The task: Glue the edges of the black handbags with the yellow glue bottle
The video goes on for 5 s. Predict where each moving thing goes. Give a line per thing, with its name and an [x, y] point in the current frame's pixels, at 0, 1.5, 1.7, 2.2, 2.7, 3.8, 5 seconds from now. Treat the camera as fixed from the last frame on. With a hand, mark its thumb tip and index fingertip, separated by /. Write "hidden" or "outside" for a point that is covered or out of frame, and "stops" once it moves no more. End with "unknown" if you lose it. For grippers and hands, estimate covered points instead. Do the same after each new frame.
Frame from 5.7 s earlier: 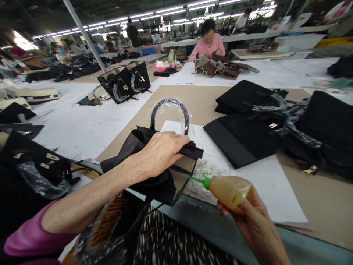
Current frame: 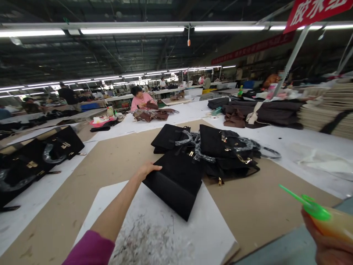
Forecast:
yellow glue bottle with green nozzle: hidden [282, 202] [253, 186] [215, 141] [168, 153] [160, 144] [164, 145]
black handbag with wrapped handles: [175, 180] [145, 189] [165, 193] [154, 181] [133, 211] [128, 209] [126, 205]
left hand: [162, 168]/[159, 168] [107, 186]/[112, 177] [131, 193]/[136, 184] [120, 191]/[122, 180] unknown

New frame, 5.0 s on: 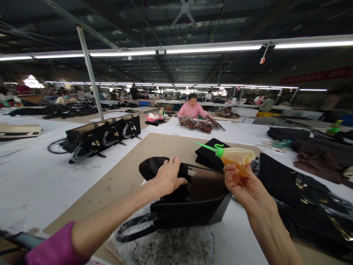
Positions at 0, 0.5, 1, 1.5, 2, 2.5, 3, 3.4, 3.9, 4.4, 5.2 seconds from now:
yellow glue bottle with green nozzle: [237, 159] [238, 158] [238, 159] [269, 194] [310, 238] [292, 222] [290, 217] [285, 215] [285, 216] [289, 230] [275, 249]
black handbag with wrapped handles: [186, 195] [191, 195] [192, 196] [194, 199] [178, 216] [184, 216] [189, 214] stops
left hand: [186, 181]/[180, 163] [193, 182]/[180, 176] [184, 179]/[189, 171] [190, 164]/[191, 166] [197, 181]/[196, 185] [205, 183]/[209, 186] [210, 184]/[212, 187] [210, 184]/[212, 187] [210, 185]/[212, 188] [210, 186]/[213, 190] [211, 188]/[212, 191]
right hand: [245, 161]/[240, 156] [247, 159]/[239, 154] [245, 158]/[239, 156] [284, 207]/[261, 190] [324, 256]/[301, 228] [305, 235]/[289, 212] [298, 224]/[289, 207] [293, 218]/[284, 206] [292, 220]/[286, 208] [295, 234]/[287, 220] [280, 250]/[272, 236]

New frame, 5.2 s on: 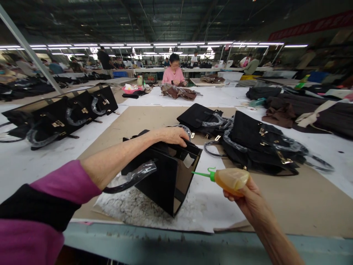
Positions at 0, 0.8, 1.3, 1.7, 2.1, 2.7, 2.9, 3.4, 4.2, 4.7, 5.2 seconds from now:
yellow glue bottle with green nozzle: [232, 180] [216, 201] [216, 198] [214, 179] [209, 171] [207, 174] [208, 177] [207, 182] [204, 199] [205, 219] [208, 216]
black handbag with wrapped handles: [164, 173] [160, 175] [148, 182] [147, 178] [146, 182] [146, 184] [146, 184] [146, 184] [144, 186] [145, 185] [147, 184]
left hand: [184, 146]/[185, 149] [182, 150]/[183, 152] [163, 157]/[168, 160] [159, 155]/[166, 152] [166, 164]/[165, 157] [167, 165]/[165, 159] [167, 165]/[165, 159] [166, 166]/[165, 160] [167, 168]/[166, 160] stops
right hand: [234, 181]/[231, 173] [219, 203]/[216, 192] [220, 199]/[217, 188] [218, 179]/[217, 172] [211, 171]/[211, 165] [209, 174]/[210, 168] [209, 176]/[210, 171] [210, 181]/[210, 175] [209, 201]/[209, 192] [214, 221]/[204, 212] [215, 218]/[211, 205]

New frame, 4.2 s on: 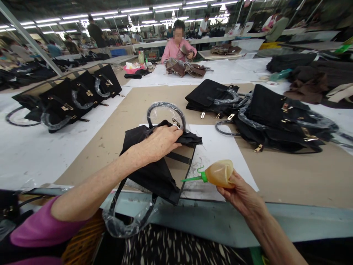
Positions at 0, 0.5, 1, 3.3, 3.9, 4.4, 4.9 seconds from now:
yellow glue bottle with green nozzle: [220, 174] [222, 191] [223, 188] hidden hidden hidden hidden
black handbag with wrapped handles: [159, 162] [160, 160] [161, 160] [163, 137] [163, 141] [164, 146] [180, 156]
left hand: [181, 145]/[179, 137] [181, 145]/[179, 138] [181, 146]/[180, 138] [183, 164]/[191, 156] unknown
right hand: [226, 175]/[223, 168] [233, 192]/[220, 184] [232, 190]/[226, 179] unknown

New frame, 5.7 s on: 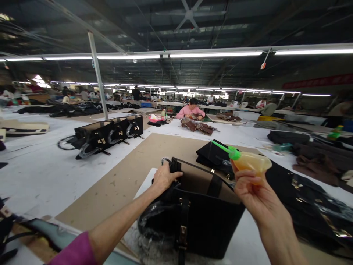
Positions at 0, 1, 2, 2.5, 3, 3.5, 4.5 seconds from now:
yellow glue bottle with green nozzle: [252, 165] [280, 190] [266, 197] [265, 206] [263, 212] [259, 232] [265, 220]
black handbag with wrapped handles: [196, 210] [181, 193] [176, 207] [174, 213] stops
left hand: [180, 173]/[171, 170] [191, 148]/[190, 150] unknown
right hand: [258, 167]/[235, 163] [292, 201]/[266, 187] [267, 200]/[261, 186] [267, 211]/[262, 195] [264, 216]/[260, 200] [260, 236]/[255, 220] [265, 225]/[263, 209]

